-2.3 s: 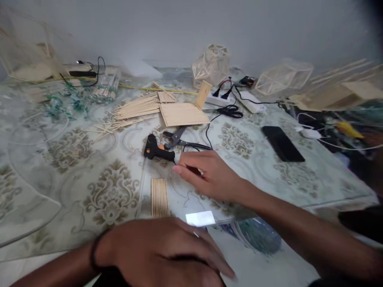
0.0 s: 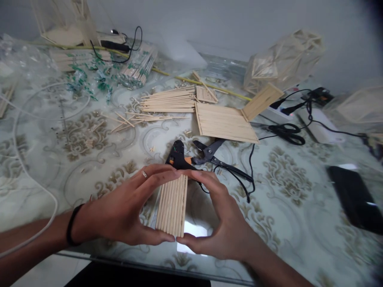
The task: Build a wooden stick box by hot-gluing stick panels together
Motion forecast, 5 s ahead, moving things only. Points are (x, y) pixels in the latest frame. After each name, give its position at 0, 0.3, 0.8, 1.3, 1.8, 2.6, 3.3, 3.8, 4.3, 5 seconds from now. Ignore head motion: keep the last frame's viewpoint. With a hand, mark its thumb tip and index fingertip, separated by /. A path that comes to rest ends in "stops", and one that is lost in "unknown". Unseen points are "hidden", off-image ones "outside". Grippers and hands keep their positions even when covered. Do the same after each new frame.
small wooden stick panel: (172, 206) (170, 208) (169, 203) (166, 195) (166, 187) (167, 189) (170, 192) (174, 197) (173, 201) (173, 205)
left hand: (173, 237)/(185, 173) (169, 243)/(183, 179) (168, 231)/(183, 171) (169, 216)/(174, 165) (165, 208)/(171, 156) (161, 178)/(168, 164) (168, 187)/(161, 186) (169, 190)/(163, 192) (168, 198)/(162, 198) (167, 188)/(157, 198)
right hand: (175, 233)/(188, 172) (177, 238)/(189, 179) (175, 247)/(189, 169) (180, 210)/(182, 223) (181, 198)/(180, 209) (174, 205)/(183, 220) (182, 195)/(188, 208) (187, 196)/(196, 217) (187, 202)/(196, 217) (186, 204)/(194, 220)

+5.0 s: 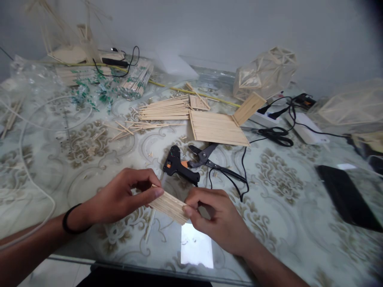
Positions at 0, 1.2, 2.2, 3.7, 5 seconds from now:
right hand: (183, 205)/(191, 220) (179, 200)/(186, 214) (175, 206)/(179, 215) (174, 204)/(182, 218) (174, 209)/(179, 218)

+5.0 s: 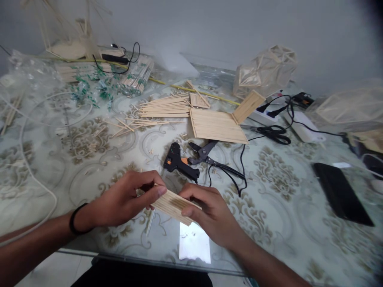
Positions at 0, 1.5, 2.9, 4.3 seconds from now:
left hand: (164, 188)/(160, 202) (167, 193)/(163, 199) (170, 204)/(159, 214) (170, 208)/(162, 217)
right hand: (175, 203)/(180, 212) (172, 199)/(179, 214) (164, 215)/(171, 216) (170, 214)/(168, 216)

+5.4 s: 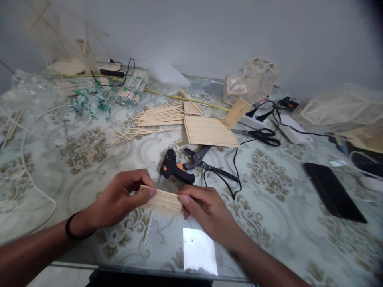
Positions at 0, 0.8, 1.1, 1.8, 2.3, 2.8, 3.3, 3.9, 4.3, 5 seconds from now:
small wooden stick panel: (161, 200) (160, 190) (159, 190) (158, 177) (151, 171) (147, 164) (154, 176) (154, 179) stops
black hot glue gun: (172, 167) (172, 167) (172, 167) (172, 167) (171, 168) (188, 158) (207, 185) (196, 203) (199, 201) (200, 199)
left hand: (156, 188)/(149, 198) (160, 188)/(160, 174) (158, 192)/(161, 177) (166, 203)/(153, 153) (150, 188)/(151, 147) (152, 181)/(144, 146) (157, 199)/(155, 146) (156, 201)/(158, 149) (158, 203)/(160, 152) (158, 203)/(161, 153)
right hand: (178, 194)/(178, 211) (178, 195)/(181, 210) (177, 196)/(179, 209) (170, 187)/(176, 203) (175, 175)/(173, 165) (192, 167)/(187, 156) (191, 195)/(188, 187) (174, 220)/(178, 211) (180, 218)/(176, 193) (184, 212)/(178, 190)

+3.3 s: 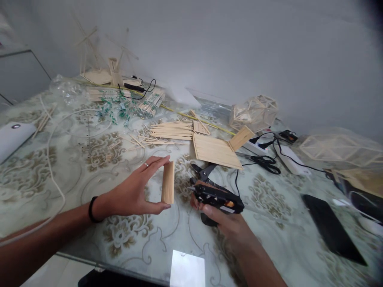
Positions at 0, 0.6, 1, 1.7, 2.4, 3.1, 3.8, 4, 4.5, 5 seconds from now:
small wooden stick panel: (168, 183) (169, 185) (169, 186) (169, 187) (170, 191) (172, 193) (172, 196) (173, 197) (173, 199) (174, 202)
black hot glue gun: (215, 198) (206, 213) (206, 213) (207, 211) (208, 208) (209, 205) (211, 204) (212, 203) (214, 201) (215, 198)
left hand: (167, 205)/(174, 157) (167, 206)/(178, 159) (168, 208)/(178, 163) (168, 209)/(179, 164) (168, 212)/(181, 166) (168, 216)/(181, 170) (166, 218)/(183, 171) unknown
right hand: (201, 205)/(196, 198) (185, 225)/(187, 219) (188, 226)/(184, 203) (190, 221)/(185, 200) (189, 217)/(186, 198) (188, 210)/(185, 199) (189, 209)/(185, 196) (190, 208)/(186, 194) (191, 204)/(186, 198) (193, 200)/(188, 195)

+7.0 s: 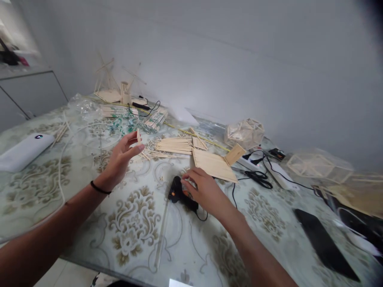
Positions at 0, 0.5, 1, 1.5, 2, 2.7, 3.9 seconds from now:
small wooden stick panel: (139, 140) (144, 144) (158, 162) (179, 204) (177, 198) (177, 200) (179, 204)
black hot glue gun: (179, 194) (190, 194) stops
single short wooden stick: hidden hidden (178, 153) (204, 191) (201, 197) (204, 202) (191, 205)
left hand: (142, 145)/(141, 133) (147, 151)/(146, 136) (161, 175)/(159, 146) (175, 227)/(186, 182) (174, 217)/(186, 178) (174, 220)/(188, 180) (174, 224)/(189, 184)

